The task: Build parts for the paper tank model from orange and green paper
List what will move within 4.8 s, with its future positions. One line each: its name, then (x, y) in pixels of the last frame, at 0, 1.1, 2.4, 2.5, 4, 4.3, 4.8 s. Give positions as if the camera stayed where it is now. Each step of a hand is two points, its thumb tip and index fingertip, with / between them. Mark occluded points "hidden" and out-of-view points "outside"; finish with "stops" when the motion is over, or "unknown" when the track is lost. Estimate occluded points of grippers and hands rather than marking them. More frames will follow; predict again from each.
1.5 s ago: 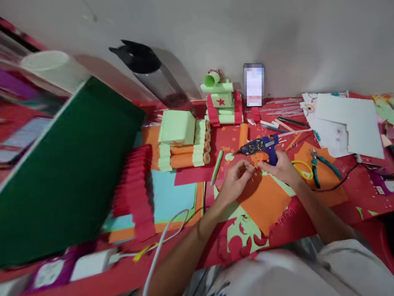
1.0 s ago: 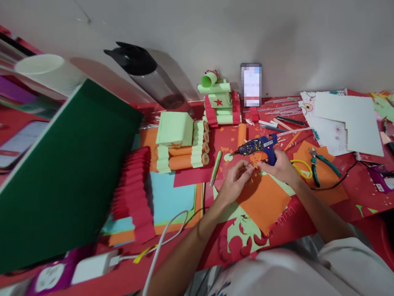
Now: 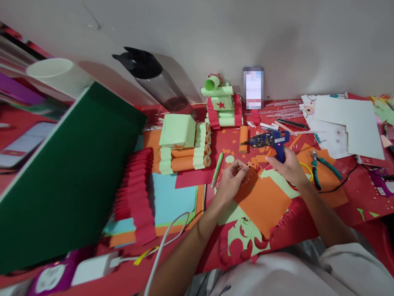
blue hot glue gun: (272, 140) (278, 159) (270, 167) stops
small orange paper star: (251, 165) (243, 162) (243, 163) (244, 163) stops
left hand: (250, 168)/(245, 171) (242, 163)/(238, 167) (243, 162)/(239, 168) (244, 162)/(239, 168) (244, 161)/(240, 169) (244, 162)/(241, 169) (242, 160)/(239, 167)
right hand: (266, 158)/(274, 159) (274, 170)/(274, 165) (267, 172)/(274, 173) (267, 171)/(274, 173) stops

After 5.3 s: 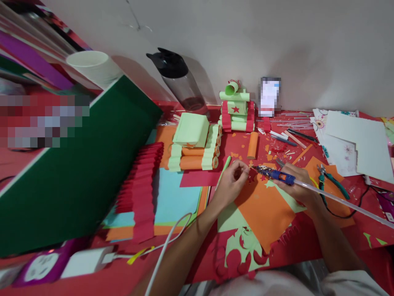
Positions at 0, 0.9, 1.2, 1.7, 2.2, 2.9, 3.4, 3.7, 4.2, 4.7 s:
blue hot glue gun: (277, 175) (277, 174) (278, 174) (280, 172) (286, 174) (321, 173) (309, 153) (303, 161) (305, 161) (306, 162)
small orange paper star: (251, 168) (252, 168) (251, 168) (251, 167) (250, 165) (245, 162) (244, 161) (242, 160) (240, 160) (237, 159)
left hand: (253, 168)/(247, 174) (251, 169)/(247, 175) (250, 168)/(247, 174) (250, 168)/(246, 173) (248, 167)/(245, 172) (245, 163)/(241, 168) (242, 162)/(239, 168) (246, 178)/(246, 180) (249, 185)/(248, 187) (235, 160)/(232, 165)
right hand: (275, 177)/(284, 182) (275, 176)/(283, 182) (275, 177)/(284, 182) (277, 175)/(286, 181) (284, 177)/(288, 182) (317, 184)/(318, 168) (311, 162)/(315, 167) (306, 167)/(311, 169) (280, 153)/(264, 147) (255, 150)/(248, 148)

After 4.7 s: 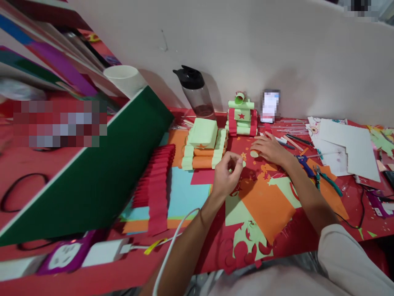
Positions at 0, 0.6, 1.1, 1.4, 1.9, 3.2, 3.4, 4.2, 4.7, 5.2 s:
orange paper tube with green end caps: (256, 150) (281, 141) (280, 141) (280, 141) (282, 141) (282, 138) stops
small orange paper star: (244, 158) (263, 132) (269, 138) (269, 138) (273, 138) stops
left hand: (243, 159)/(240, 163) (254, 136)/(256, 139) (260, 138)/(260, 146) (260, 138)/(260, 147) (263, 141)/(266, 145) (267, 152)/(277, 138) (268, 153)/(276, 138) (263, 152)/(277, 140) (265, 150)/(276, 137) (266, 151)/(278, 135)
right hand: (258, 151)/(251, 150) (272, 147)/(269, 138) (271, 148)/(265, 138) (272, 148)/(266, 139) (273, 148)/(267, 137) (275, 145)/(269, 135) (275, 145)/(269, 136) (275, 145)/(270, 135) (274, 145)/(269, 135) (272, 146)/(267, 136)

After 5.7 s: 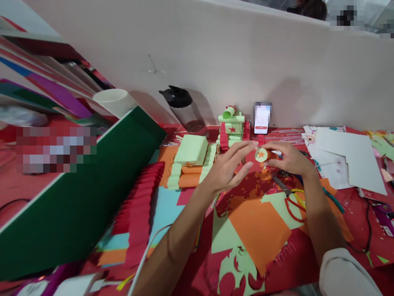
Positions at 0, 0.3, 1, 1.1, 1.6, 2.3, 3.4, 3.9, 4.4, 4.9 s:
orange paper tube with green end caps: (266, 155) (268, 154) (267, 153) (267, 153) (269, 154) (272, 157) (252, 162) (252, 157) stops
small orange paper star: (261, 155) (261, 154) (263, 152) (263, 152) (265, 153) (270, 146) hidden hidden hidden hidden
left hand: (250, 163)/(259, 144) (251, 166)/(264, 149) (248, 167)/(263, 157) (248, 168)/(263, 158) (245, 155)/(246, 157) (234, 157)/(233, 160) (246, 165)/(252, 157) (248, 165)/(250, 154) (240, 168)/(245, 157) (248, 212)/(256, 212)
right hand: (261, 164)/(254, 151) (261, 163)/(255, 151) (262, 161)/(257, 150) (262, 161)/(257, 150) (264, 161)/(259, 149) (270, 157)/(267, 140) (254, 167)/(254, 155) (253, 161)/(249, 147) (253, 158)/(251, 147) (252, 157)/(250, 146)

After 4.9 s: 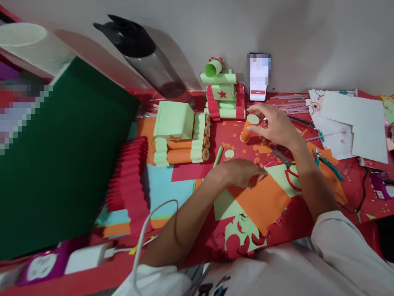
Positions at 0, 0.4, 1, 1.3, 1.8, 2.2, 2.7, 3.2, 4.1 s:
orange paper tube with green end caps: (249, 127) (243, 135) (239, 136) stops
small orange paper star: hidden hidden hidden hidden hidden (266, 147) (252, 134) (248, 126) (244, 125)
left hand: (248, 185)/(256, 184) (246, 184)/(251, 185) (249, 175)/(249, 175) (247, 183)/(259, 180) (249, 187)/(252, 188) (265, 166)/(262, 167) (242, 138)/(252, 142) (245, 130)/(248, 125) (244, 124)/(240, 121)
right hand: (248, 128)/(245, 115) (241, 137)/(235, 124) (258, 131)/(248, 118) (258, 134)/(251, 126) (259, 132)/(252, 126) (260, 128)/(252, 122) (250, 134)/(240, 126) (250, 135)/(245, 123) (246, 133)/(242, 122)

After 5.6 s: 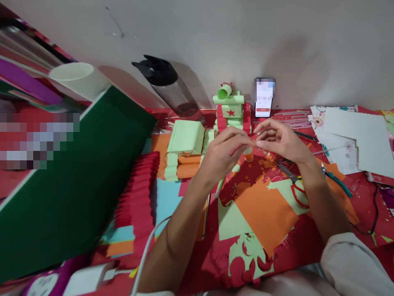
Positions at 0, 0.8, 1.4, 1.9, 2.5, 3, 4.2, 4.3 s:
small orange paper star: (255, 144) (259, 144) (258, 148) (260, 148) (260, 149) (256, 153) (259, 145) (257, 145)
left hand: (248, 142)/(254, 146) (247, 151)/(247, 151) (246, 151)/(247, 154) (246, 148)/(250, 135) (254, 155)/(255, 135) (256, 150)/(256, 152) (223, 134)/(230, 129) (227, 135)/(231, 129)
right hand: (255, 145)/(256, 134) (263, 147)/(257, 144) (262, 155)/(255, 151) (262, 153)/(260, 149) (262, 150)/(266, 144) (260, 154)/(262, 148) (262, 144)/(261, 137) (261, 142)/(259, 138)

